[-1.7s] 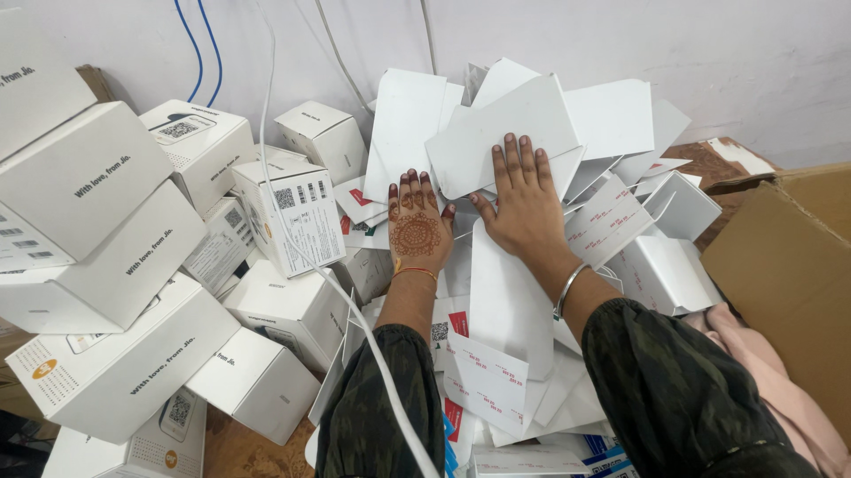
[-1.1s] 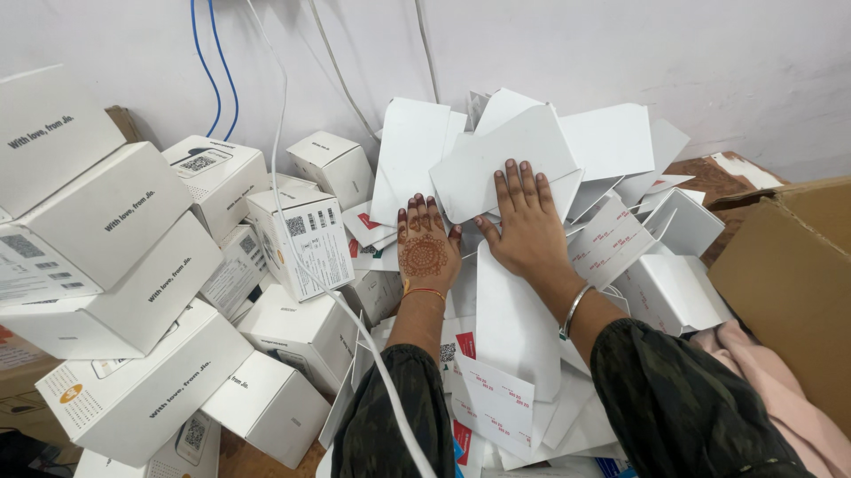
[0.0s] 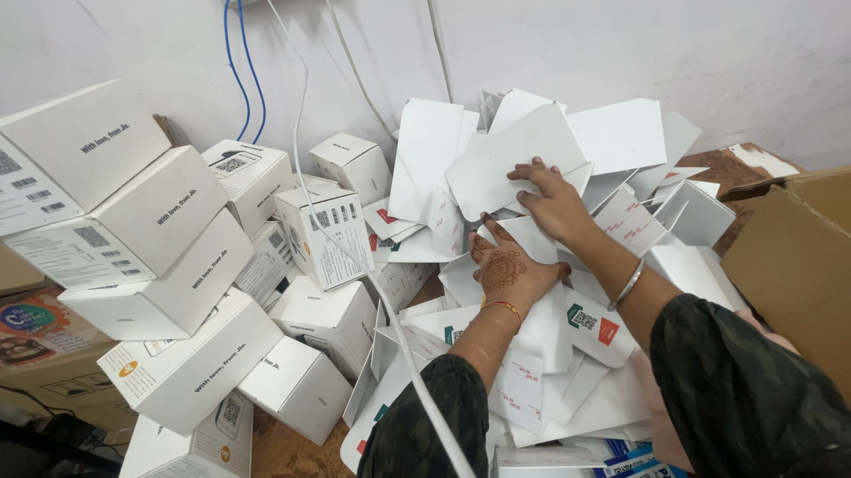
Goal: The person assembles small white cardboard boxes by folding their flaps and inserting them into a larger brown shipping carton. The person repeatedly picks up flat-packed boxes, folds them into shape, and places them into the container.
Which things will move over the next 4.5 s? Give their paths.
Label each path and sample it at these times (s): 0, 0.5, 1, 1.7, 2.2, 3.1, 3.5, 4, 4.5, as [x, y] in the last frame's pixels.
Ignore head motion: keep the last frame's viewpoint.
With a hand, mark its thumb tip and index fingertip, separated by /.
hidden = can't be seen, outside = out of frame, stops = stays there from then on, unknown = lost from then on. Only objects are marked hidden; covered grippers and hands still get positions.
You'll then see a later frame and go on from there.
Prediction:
white folded QR card stand: hidden hidden [533, 283] [532, 164] [492, 129] outside outside [827, 240] outside
white folded QR card stand: [539, 279] [515, 253] [485, 246] [516, 284] stops
left hand: [575, 270]/[484, 219] [550, 212]/[458, 183] [489, 177]/[434, 177] [488, 214]/[480, 173] [495, 134]/[501, 181] outside outside outside [711, 279]/[725, 234]
right hand: [520, 196]/[509, 179] [543, 201]/[522, 197] [538, 300]/[513, 292] [561, 155]/[556, 135] [545, 250]/[561, 163] outside outside outside [785, 348]/[764, 315]

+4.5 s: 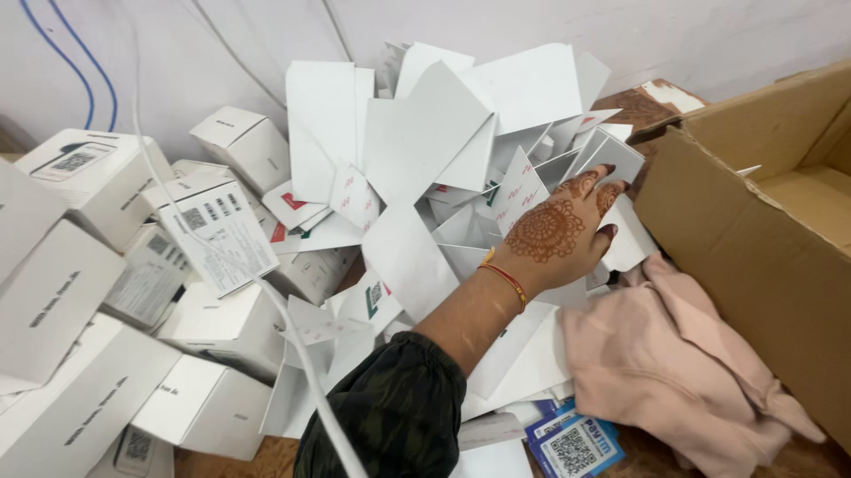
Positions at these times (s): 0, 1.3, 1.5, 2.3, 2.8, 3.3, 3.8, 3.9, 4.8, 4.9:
white folded QR card stand: [412, 259] [412, 284] [415, 286] [421, 287] [423, 285] [429, 292] [430, 290] [425, 278] [434, 198] [452, 199]
left hand: [610, 231]/[621, 183] [399, 234]/[403, 203] [403, 236]/[405, 203] [409, 237]/[413, 202] [407, 236]/[411, 207] [422, 244]/[425, 204] [417, 237]/[420, 204] [402, 230]/[396, 201] [355, 222]/[385, 190] [365, 232]/[378, 199]
right hand: [680, 292]/[662, 260] [570, 354]/[564, 335] [573, 356]/[566, 337] [569, 353]/[563, 335] [566, 349]/[557, 328] [570, 353]/[558, 320] [580, 350]/[565, 318] [574, 350]/[563, 322] [418, 265]/[480, 132] [441, 247]/[522, 115]

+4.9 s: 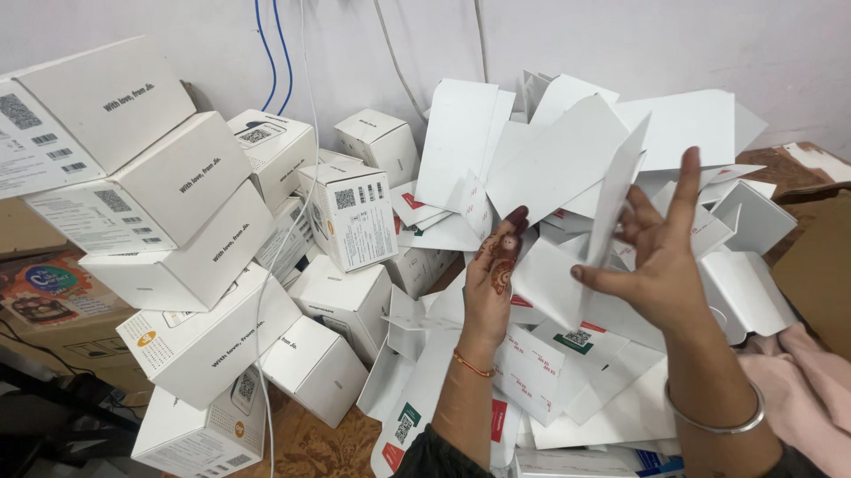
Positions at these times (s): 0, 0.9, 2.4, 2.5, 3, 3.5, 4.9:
white folded QR card stand: [598, 226] [561, 261] outside outside outside outside outside
left hand: [511, 242]/[521, 214] [540, 261]/[534, 228] outside outside outside outside [609, 201]/[619, 183]
right hand: [581, 269]/[700, 158] [567, 262]/[543, 257] outside outside outside outside [741, 287]/[764, 271]

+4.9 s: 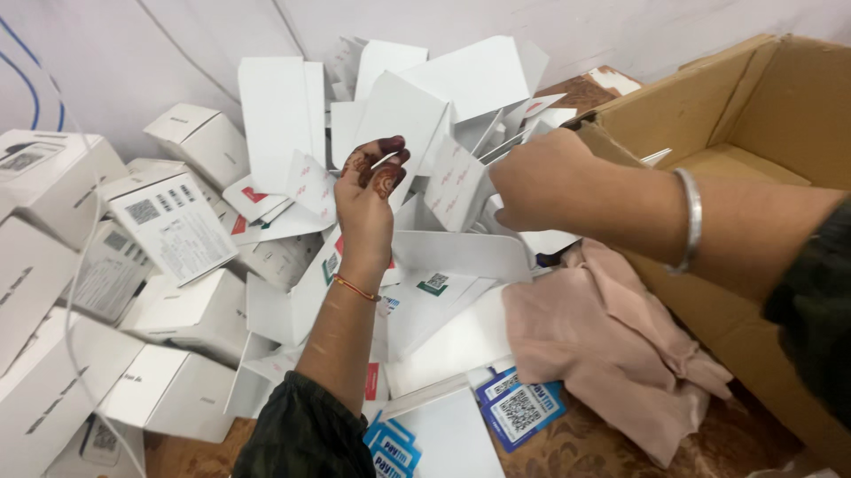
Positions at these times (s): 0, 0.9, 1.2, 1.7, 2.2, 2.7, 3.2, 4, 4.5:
white folded QR card stand: hidden [413, 366] [360, 258] [341, 296] [308, 298] [285, 309] [262, 311] [327, 309] [373, 312]
pink cloth: [612, 345] [612, 345] [612, 345] [612, 345] [598, 343] [541, 332] [567, 315] [533, 314] [546, 305]
left hand: [389, 164]/[394, 145] [315, 249]/[351, 237] [349, 286]/[331, 216] [304, 269]/[320, 246] [234, 275]/[272, 249] [199, 287]/[247, 243] [173, 293]/[212, 246] [230, 273]/[275, 228] [292, 271]/[336, 232]
right hand: [508, 217]/[525, 198] [404, 270]/[387, 259] [402, 209]/[391, 202] [376, 244]/[369, 192] [536, 370]/[542, 289] [551, 295]/[508, 266] [618, 266]/[602, 214] [351, 286]/[351, 255] [354, 268]/[350, 245]

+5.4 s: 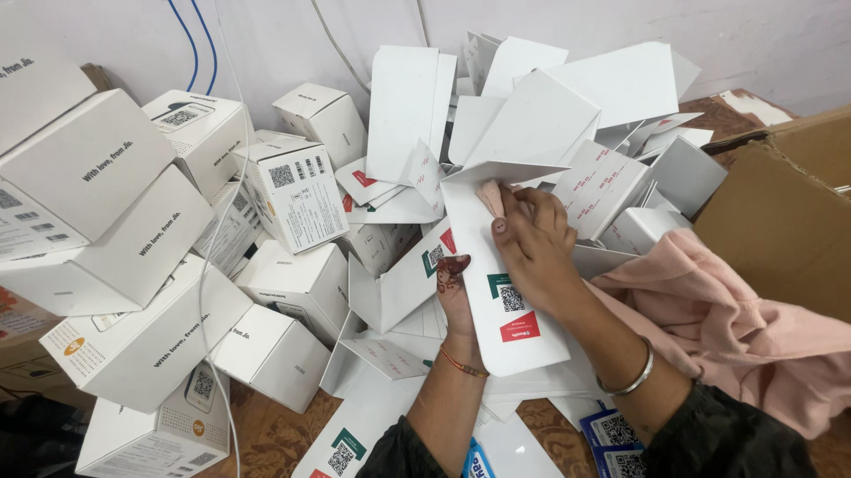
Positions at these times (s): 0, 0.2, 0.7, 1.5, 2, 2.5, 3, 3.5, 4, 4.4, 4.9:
white folded QR card stand: [495, 272] [485, 276] [406, 244] [505, 214] [507, 223] [368, 171] [548, 270] [758, 197] outside outside outside
pink cloth: [725, 325] [732, 322] [709, 325] [729, 322] [729, 324] [758, 338] [726, 345] stops
left hand: [441, 256]/[463, 252] [440, 248]/[471, 223] [347, 241]/[391, 205] [448, 245]/[446, 214] [462, 234]/[465, 208] [320, 251]/[298, 220] [487, 331]/[484, 234] [673, 217]/[748, 191] outside [830, 211]/[823, 199] outside/[837, 212]
right hand: [496, 226]/[501, 194] [474, 265]/[469, 198] [484, 297]/[453, 293] [517, 221]/[512, 168] [529, 244]/[535, 162] [506, 309]/[516, 277] [633, 290]/[573, 199] outside/[799, 131] outside outside outside

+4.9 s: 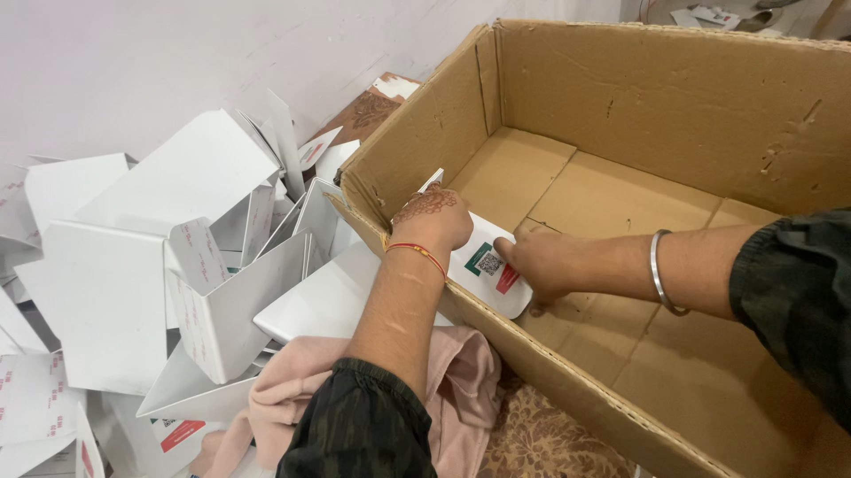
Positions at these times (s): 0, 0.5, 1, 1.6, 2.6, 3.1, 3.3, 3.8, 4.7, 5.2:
left hand: [451, 214]/[448, 207] [457, 214]/[457, 213] [470, 168]/[476, 152] outside [92, 465]/[78, 463] [99, 466]/[88, 458] [100, 465]/[89, 456] outside outside outside
right hand: [541, 317]/[510, 251] [540, 296]/[499, 259] [538, 293]/[482, 249] [330, 289]/[308, 256] [136, 454]/[105, 424] [142, 467]/[102, 431] [145, 466]/[104, 446] outside/[34, 471] outside outside

